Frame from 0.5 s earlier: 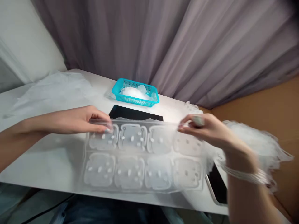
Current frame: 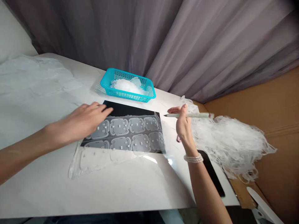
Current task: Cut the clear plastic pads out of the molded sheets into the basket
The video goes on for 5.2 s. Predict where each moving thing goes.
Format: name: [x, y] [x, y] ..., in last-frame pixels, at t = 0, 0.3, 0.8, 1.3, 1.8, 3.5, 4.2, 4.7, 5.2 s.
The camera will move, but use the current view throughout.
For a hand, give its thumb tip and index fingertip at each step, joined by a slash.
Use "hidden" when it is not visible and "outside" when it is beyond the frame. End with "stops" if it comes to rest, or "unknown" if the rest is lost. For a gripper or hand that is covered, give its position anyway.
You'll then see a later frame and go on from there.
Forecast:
white craft knife: [189, 115] [170, 126] [159, 127] [155, 129] [152, 138] [172, 130] [177, 136] [194, 140] [198, 132]
clear molded plastic sheet: [119, 142] [117, 144] [115, 145] [114, 144] [114, 146] [120, 144] [121, 141] stops
clear plastic pad: hidden hidden hidden hidden hidden [144, 117] [147, 123] [144, 123] hidden
left hand: [99, 118]/[112, 112] [141, 132]/[145, 127] [140, 133]/[143, 129] [140, 133]/[143, 128] [140, 133]/[143, 126] [146, 115]/[147, 118] [141, 115]/[148, 117] [136, 108]/[147, 114] unknown
right hand: [186, 105]/[169, 111] [157, 117]/[155, 118] [148, 121]/[146, 124] [147, 124]/[147, 129] [145, 125]/[143, 121] [166, 122]/[172, 126] [158, 121]/[168, 128] [176, 120]/[179, 126] [191, 118]/[185, 113]

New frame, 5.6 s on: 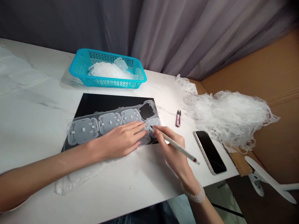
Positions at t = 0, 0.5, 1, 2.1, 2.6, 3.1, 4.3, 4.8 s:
white craft knife: [175, 144] [163, 150] [159, 155] [212, 177] [235, 170] [209, 166] [204, 159] [160, 135]
clear plastic pad: hidden hidden hidden [160, 137] [151, 142] [151, 147] [102, 46] hidden
left hand: [140, 137]/[146, 129] [140, 142]/[146, 133] [140, 143]/[147, 135] [147, 116]/[164, 129] [136, 113]/[162, 129] [137, 115]/[163, 133] [112, 61]/[110, 41] [145, 110]/[149, 105]
right hand: [158, 129]/[154, 127] [152, 137]/[148, 134] [151, 136]/[144, 128] [203, 146]/[176, 133] [247, 144]/[200, 141] [170, 140]/[188, 153] [183, 135]/[180, 147] [158, 129]/[163, 128]

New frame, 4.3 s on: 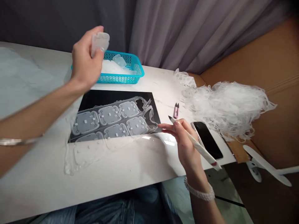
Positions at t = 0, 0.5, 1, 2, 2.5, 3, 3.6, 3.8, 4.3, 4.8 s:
white craft knife: [194, 142] [157, 125] [179, 112] [155, 130] [150, 145] [151, 145] [197, 123] [191, 151] [176, 114] [175, 115]
clear molded plastic sheet: [108, 129] [110, 131] [122, 122] [119, 122] [118, 121] [116, 122] [119, 119] stops
clear plastic pad: hidden hidden hidden hidden hidden hidden [164, 107] [146, 118] [143, 121] [138, 110]
left hand: [109, 56]/[106, 38] [143, 104]/[148, 99] [149, 85]/[153, 80] [131, 133]/[141, 127] [131, 134]/[140, 127] [130, 132]/[137, 125] [141, 116]/[145, 116] [148, 107]/[153, 117] [148, 120]/[152, 119] [138, 103]/[142, 108]
right hand: [176, 122]/[174, 133] [155, 120]/[159, 119] [176, 106]/[180, 109] [142, 122]/[138, 121] [142, 128]/[136, 124] [143, 126]/[134, 121] [180, 111]/[174, 105] [181, 136]/[147, 129] [154, 108]/[163, 114] [162, 105]/[170, 110]

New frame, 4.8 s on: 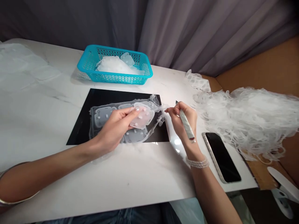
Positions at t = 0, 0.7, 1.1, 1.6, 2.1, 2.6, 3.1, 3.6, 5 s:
white craft knife: [185, 123] [198, 137] [215, 140] [195, 141] [169, 146] [186, 140] [186, 136] [191, 142] [170, 121]
clear molded plastic sheet: [122, 123] [128, 123] [128, 123] [128, 123] [128, 123] [128, 123] [128, 123] [128, 123] [124, 131]
clear plastic pad: [142, 116] [152, 110] [145, 116] [145, 117] [147, 115] [141, 109] [142, 112] [129, 105] hidden
left hand: [142, 107]/[147, 113] [137, 108]/[145, 106] [130, 100]/[150, 109] [144, 118]/[151, 111] [144, 115]/[152, 110] [141, 111]/[149, 106] [139, 112]/[146, 108] [134, 104]/[134, 101] [127, 124]/[140, 115]
right hand: [170, 110]/[179, 117] [164, 113]/[183, 127] [199, 107]/[195, 125] [170, 113]/[180, 119] [154, 117]/[170, 126] [168, 110]/[177, 122] [160, 117]/[170, 122] [168, 108]/[173, 125] [150, 111]/[149, 112]

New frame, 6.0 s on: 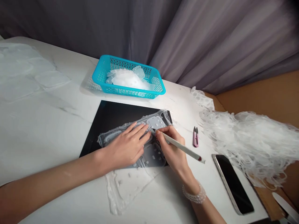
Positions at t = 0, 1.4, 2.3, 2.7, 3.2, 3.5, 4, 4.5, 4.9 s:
white craft knife: [178, 144] [191, 143] [184, 149] [192, 152] [204, 158] [201, 165] [225, 164] [214, 168] [191, 175]
clear molded plastic sheet: [135, 154] [132, 152] [140, 160] [143, 158] [146, 156] [146, 156] [146, 156] [146, 156] [146, 153]
clear plastic pad: hidden [164, 120] [157, 150] [148, 128] [155, 134] [174, 129] [151, 131] hidden hidden
left hand: [142, 145]/[151, 135] [142, 142]/[149, 130] [164, 146]/[166, 142] [153, 126]/[152, 116] [150, 124]/[157, 117] [145, 114]/[153, 118] [145, 112]/[158, 119] [144, 111]/[152, 91] [140, 122]/[144, 117]
right hand: [159, 130]/[160, 136] [177, 123]/[171, 118] [167, 133]/[182, 140] unknown

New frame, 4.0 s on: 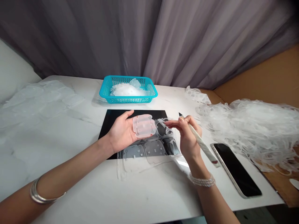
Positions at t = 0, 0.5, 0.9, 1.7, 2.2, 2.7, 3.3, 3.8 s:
white craft knife: [199, 139] [197, 148] [181, 157] [186, 149] [172, 165] [165, 164] [159, 174] [225, 144]
clear molded plastic sheet: [143, 144] [143, 144] [143, 144] [141, 136] stops
clear plastic pad: hidden hidden hidden hidden hidden hidden [154, 134] [183, 128]
left hand: [137, 111]/[150, 116] [139, 112]/[144, 96] [139, 122]/[142, 118] [133, 146]/[146, 141] [135, 148]/[145, 144] [137, 149]/[145, 145] [134, 149]/[144, 144] [133, 147]/[146, 144]
right hand: [179, 117]/[183, 128] [185, 125]/[173, 131] [170, 136]/[165, 138] [170, 131]/[172, 127] [154, 146]/[151, 149] [151, 145]/[148, 149] [148, 147]/[143, 140] [202, 126]/[196, 124]

